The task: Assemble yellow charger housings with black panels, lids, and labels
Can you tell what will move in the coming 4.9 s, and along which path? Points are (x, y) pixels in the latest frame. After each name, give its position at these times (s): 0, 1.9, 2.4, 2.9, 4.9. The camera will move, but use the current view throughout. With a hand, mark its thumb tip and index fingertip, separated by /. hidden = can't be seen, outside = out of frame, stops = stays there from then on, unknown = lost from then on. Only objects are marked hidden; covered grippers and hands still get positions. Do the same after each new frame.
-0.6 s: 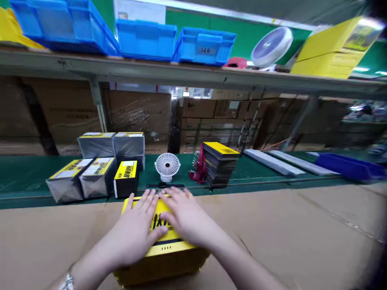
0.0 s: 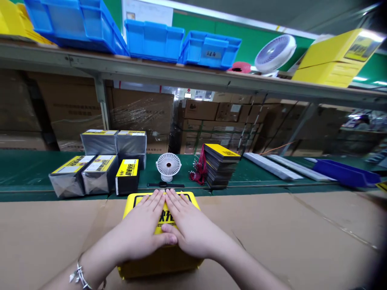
black and yellow QR panel with wire: (222, 151) (221, 151) (218, 149) (131, 224) (133, 221)
right hand: (161, 229)/(162, 197) (229, 158)/(235, 150) (211, 154)/(212, 152) (147, 259)/(140, 241) (222, 211)/(223, 198)

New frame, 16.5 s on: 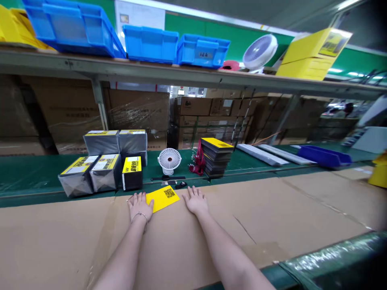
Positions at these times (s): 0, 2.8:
left hand: (151, 201)/(145, 194) outside
right hand: (185, 196)/(189, 189) (197, 232)/(196, 221)

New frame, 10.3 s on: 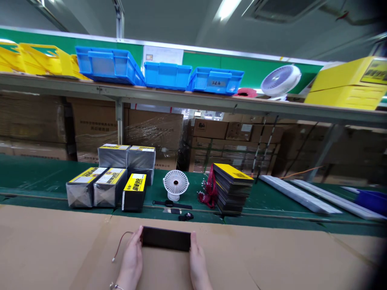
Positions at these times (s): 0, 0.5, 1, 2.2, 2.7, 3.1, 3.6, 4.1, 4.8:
black and yellow QR panel with wire: (166, 238) (166, 239) (167, 240) (200, 216) (163, 219) (162, 224) (166, 226) (168, 230) (155, 249)
left hand: (141, 230)/(143, 224) (141, 230)/(142, 225) (142, 229)/(144, 230) (107, 248)/(111, 221) (130, 219)/(133, 211) (133, 222)/(138, 218) (129, 225)/(139, 225) (139, 230)/(145, 222) (138, 238)/(145, 227)

